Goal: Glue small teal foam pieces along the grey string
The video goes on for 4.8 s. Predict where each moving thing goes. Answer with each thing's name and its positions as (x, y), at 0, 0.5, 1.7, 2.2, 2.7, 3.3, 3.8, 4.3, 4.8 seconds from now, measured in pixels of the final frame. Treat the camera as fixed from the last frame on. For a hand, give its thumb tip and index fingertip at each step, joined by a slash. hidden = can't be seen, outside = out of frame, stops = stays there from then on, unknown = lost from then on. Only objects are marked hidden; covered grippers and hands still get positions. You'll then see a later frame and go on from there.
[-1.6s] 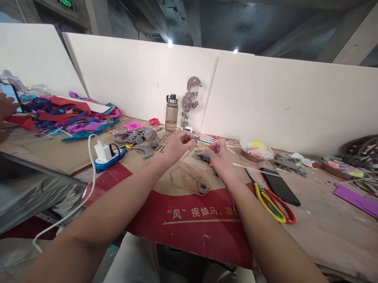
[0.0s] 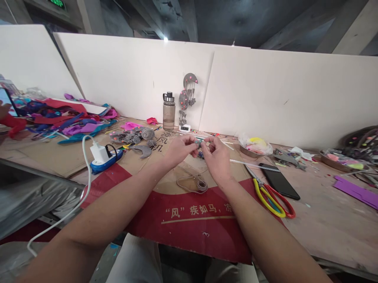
grey string with round pendant: (193, 175) (192, 175) (191, 174) (191, 174) (191, 174) (191, 174) (190, 173) (184, 168) (165, 157)
small teal foam piece: (199, 141) (199, 144) (199, 144) (198, 144) (199, 142) (199, 149) (197, 145) (187, 134) (158, 117)
left hand: (201, 145)/(198, 147) (201, 149)/(199, 146) (198, 149)/(198, 148) (198, 147)/(198, 147) (200, 146)/(199, 148) (199, 151)/(199, 152) (197, 148)/(195, 148) (187, 134)/(185, 136) (160, 116)/(158, 122)
right hand: (203, 144)/(205, 143) (204, 145)/(204, 148) (204, 146)/(203, 148) (203, 147)/(203, 149) (202, 145)/(205, 146) (202, 150)/(203, 151) (201, 149)/(202, 151) (194, 152)/(192, 155) (181, 173)/(179, 174)

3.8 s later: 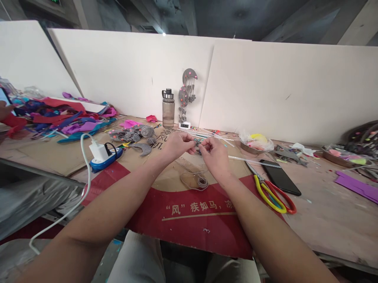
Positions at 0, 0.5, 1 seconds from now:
grey string with round pendant: (190, 171) (184, 166) (165, 154)
small teal foam piece: (197, 142) (186, 131) (157, 114)
left hand: (197, 145)/(195, 145) (187, 131)/(185, 133) (159, 113)/(157, 119)
right hand: (201, 146)/(203, 148) (194, 149)/(192, 152) (181, 171)/(179, 171)

